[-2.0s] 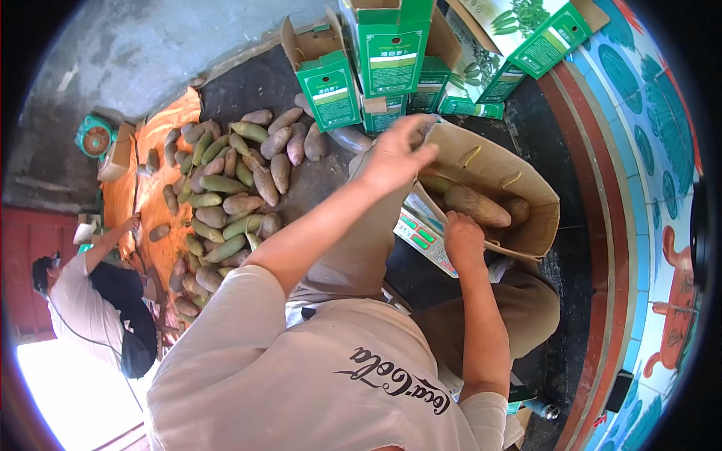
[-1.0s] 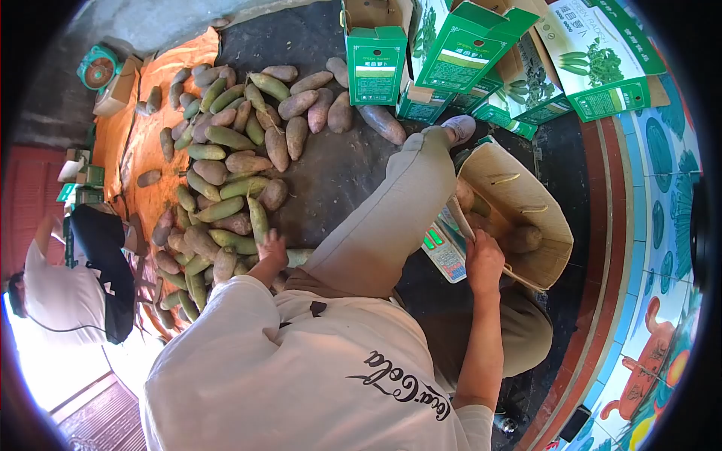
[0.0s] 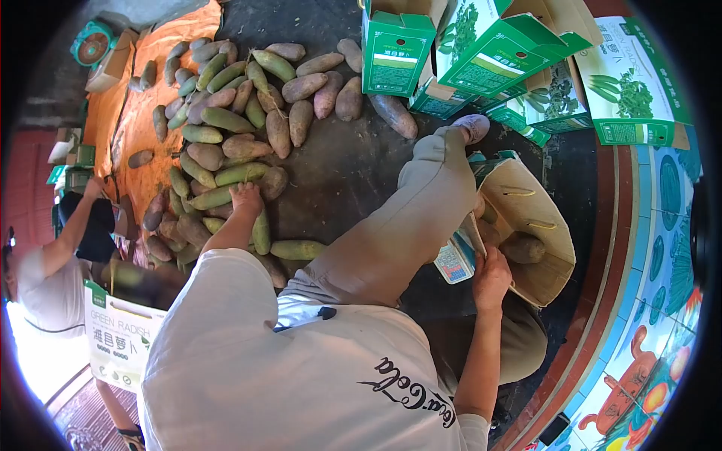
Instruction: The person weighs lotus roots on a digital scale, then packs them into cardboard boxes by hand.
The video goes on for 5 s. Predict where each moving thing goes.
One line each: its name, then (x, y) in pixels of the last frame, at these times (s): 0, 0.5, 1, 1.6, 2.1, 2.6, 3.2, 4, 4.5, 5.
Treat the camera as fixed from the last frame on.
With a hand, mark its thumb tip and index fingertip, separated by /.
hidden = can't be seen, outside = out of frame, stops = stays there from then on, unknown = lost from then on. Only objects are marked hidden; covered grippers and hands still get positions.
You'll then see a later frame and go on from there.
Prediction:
open cardboard box with yellow handles: (519, 229) (519, 227) (513, 222) (504, 219) (501, 213) (502, 210) (518, 227) (519, 234) stops
long yellow-green radish: (261, 229) (261, 229) (263, 245) (329, 142) (580, 201) (521, 271) (538, 269) (515, 244) stops
left hand: (256, 199)/(255, 189) (263, 207)/(262, 198) (253, 224)/(253, 215) (274, 143)/(264, 127) (554, 175)/(565, 150) (530, 221)/(548, 201) (610, 203)/(613, 188) (592, 216)/(596, 212) (586, 227)/(586, 221) (582, 229)/(581, 222)
right hand: (481, 254)/(486, 246) (482, 252)/(487, 247) (479, 256)/(486, 254) (481, 260)/(483, 258) (482, 262)/(482, 258) (487, 262)/(487, 258) (543, 279)/(552, 273) unknown

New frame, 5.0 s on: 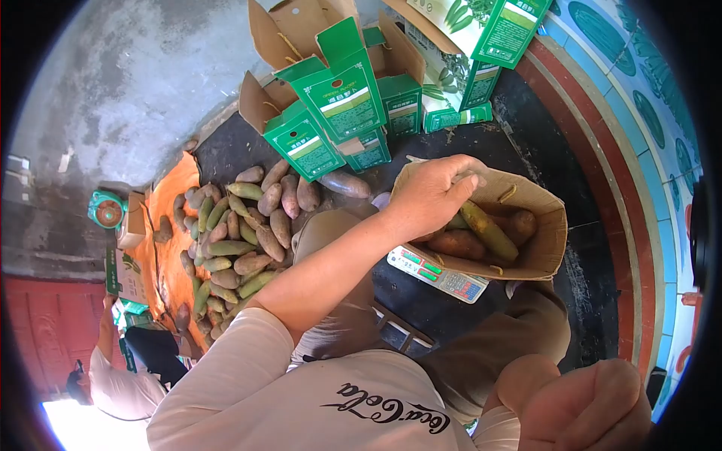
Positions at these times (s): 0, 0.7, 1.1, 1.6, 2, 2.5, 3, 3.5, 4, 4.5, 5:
left hand: (473, 180)/(479, 172) (480, 182)/(483, 172) (476, 182)/(478, 171) (479, 185)/(481, 174) (477, 185)/(478, 175) (474, 182)/(477, 176) (457, 148)/(464, 144) (459, 137)/(470, 145) (495, 156)/(496, 169) (468, 138)/(477, 160) (439, 121)/(458, 146)

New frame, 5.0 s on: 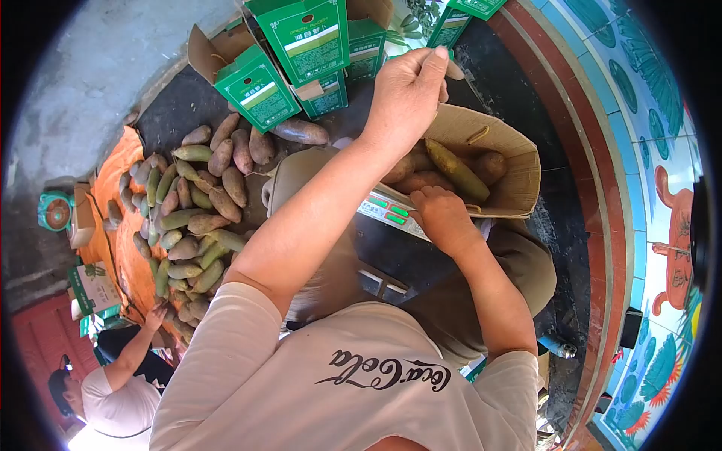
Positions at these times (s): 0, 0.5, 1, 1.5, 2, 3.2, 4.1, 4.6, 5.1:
open cardboard box with yellow handles: (465, 163) (459, 159) (459, 158) (459, 160) (458, 160) (452, 157) (446, 156) (446, 157) (450, 165)
green radish with thin root tail: (284, 166) (284, 166) (284, 166) (284, 166) (284, 166) hidden (296, 163) (297, 181) (281, 172)
left hand: (445, 51)/(459, 78) (448, 58)/(456, 87) (448, 59)/(455, 90) (450, 62)/(457, 92) (456, 65)/(462, 96) (283, 75)/(302, 87) (300, 173)/(292, 156) (303, 173)/(304, 161) (294, 175)/(277, 154)

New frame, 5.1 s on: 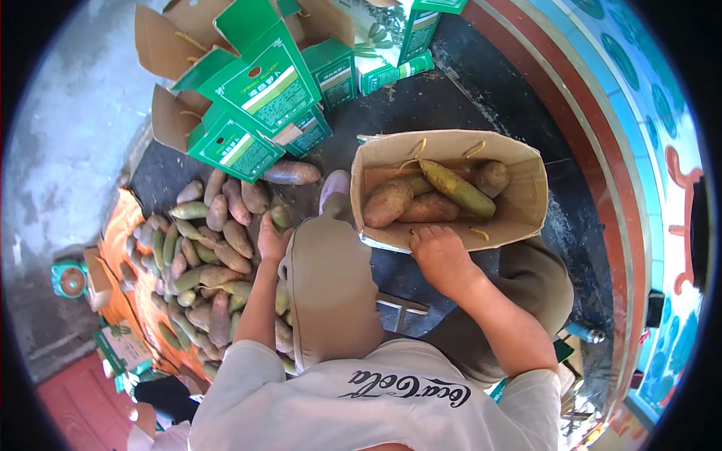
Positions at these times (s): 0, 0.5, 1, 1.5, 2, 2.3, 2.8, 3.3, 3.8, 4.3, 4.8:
open cardboard box with yellow handles: (449, 191) (459, 190) (472, 192) (464, 193) stops
green radish with thin root tail: (280, 218) (290, 137) (449, 186) (446, 203) stops
left hand: (291, 224)/(270, 206) (336, 197)/(273, 127) (462, 234)/(497, 195) (273, 203)/(263, 182) (293, 292)/(291, 288) (296, 309)/(294, 305) (300, 313)/(296, 307) (290, 297)/(285, 289) (265, 262)/(259, 254) (264, 258)/(256, 248) (286, 305)/(279, 293)

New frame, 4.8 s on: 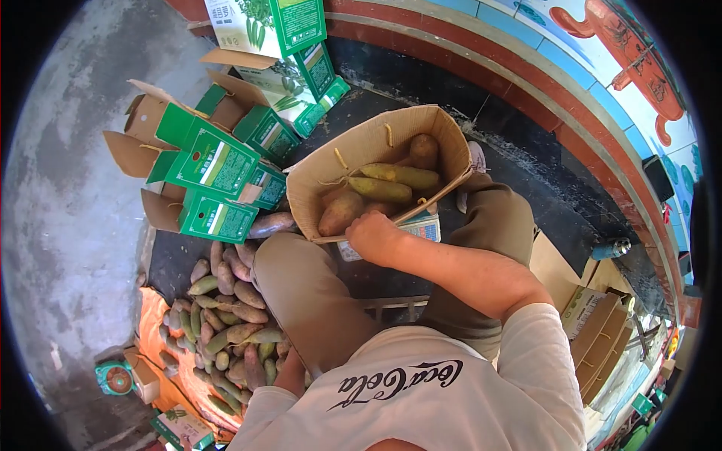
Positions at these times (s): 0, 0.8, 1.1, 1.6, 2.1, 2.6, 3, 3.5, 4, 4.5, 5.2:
large dull green radish: hidden (201, 277) (234, 228) (349, 180) (393, 197) (393, 197) (393, 197) (393, 197) (393, 197) (393, 197) (361, 174)
thick reddish-brown radish: (341, 212) (341, 212) (341, 212) (341, 212) (341, 212) (341, 212) (334, 217) (341, 207) (342, 208) (364, 203) (354, 208)
left hand: (303, 337)/(295, 328) (191, 295)/(165, 291) (208, 254)/(177, 238) (335, 178)/(316, 155) (322, 176)/(312, 160) (334, 200)/(324, 181) (349, 222)/(338, 206) (337, 205)/(333, 185) (334, 204)/(327, 200) (367, 194)/(368, 179) (228, 258)/(225, 253)
right hand: (364, 246)/(361, 238) (363, 246)/(362, 241) (365, 247)/(363, 243) (376, 252)/(368, 242) (369, 250)/(365, 245) (364, 245)/(362, 240) (368, 248)/(364, 243) (371, 248)/(367, 242) (371, 246)/(367, 239) (370, 243)/(365, 238) (378, 184)/(379, 172)

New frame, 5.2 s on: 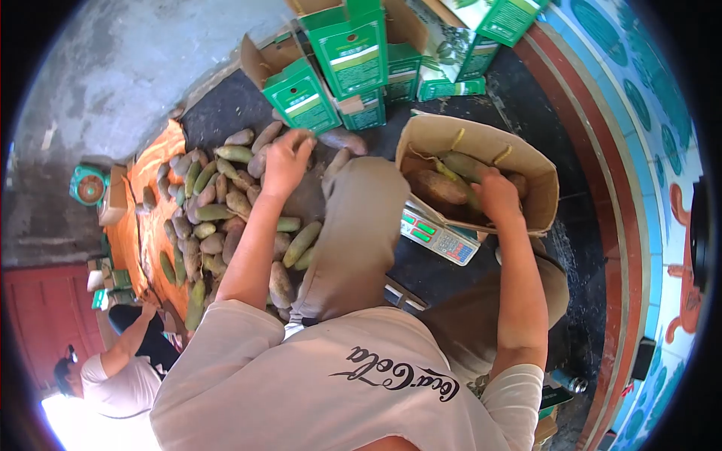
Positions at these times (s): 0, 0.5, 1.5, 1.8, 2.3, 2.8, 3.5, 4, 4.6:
large dull green radish: (469, 168) (472, 171) (476, 178) (480, 173) (499, 181) (498, 201) (499, 212) stops
slender brown radish: (336, 165) (334, 170) (337, 169) (338, 169) (332, 192) (309, 161) (393, 114) (470, 192) (460, 166)
left hand: (310, 143)/(309, 137) (294, 254)/(290, 246) (338, 194)/(319, 180) (340, 189)/(322, 177) (329, 202)/(322, 207) (304, 179)/(301, 177) (384, 135)/(367, 107) (462, 169)/(457, 137) (297, 165)/(301, 157)
right hand: (476, 186)/(483, 178) (492, 196)/(500, 173) (500, 198)/(510, 196) (509, 185)/(518, 189) (524, 176)/(522, 174) (539, 188)/(535, 186) (502, 212)/(500, 210) (511, 200)/(515, 197) (491, 207)/(493, 206)

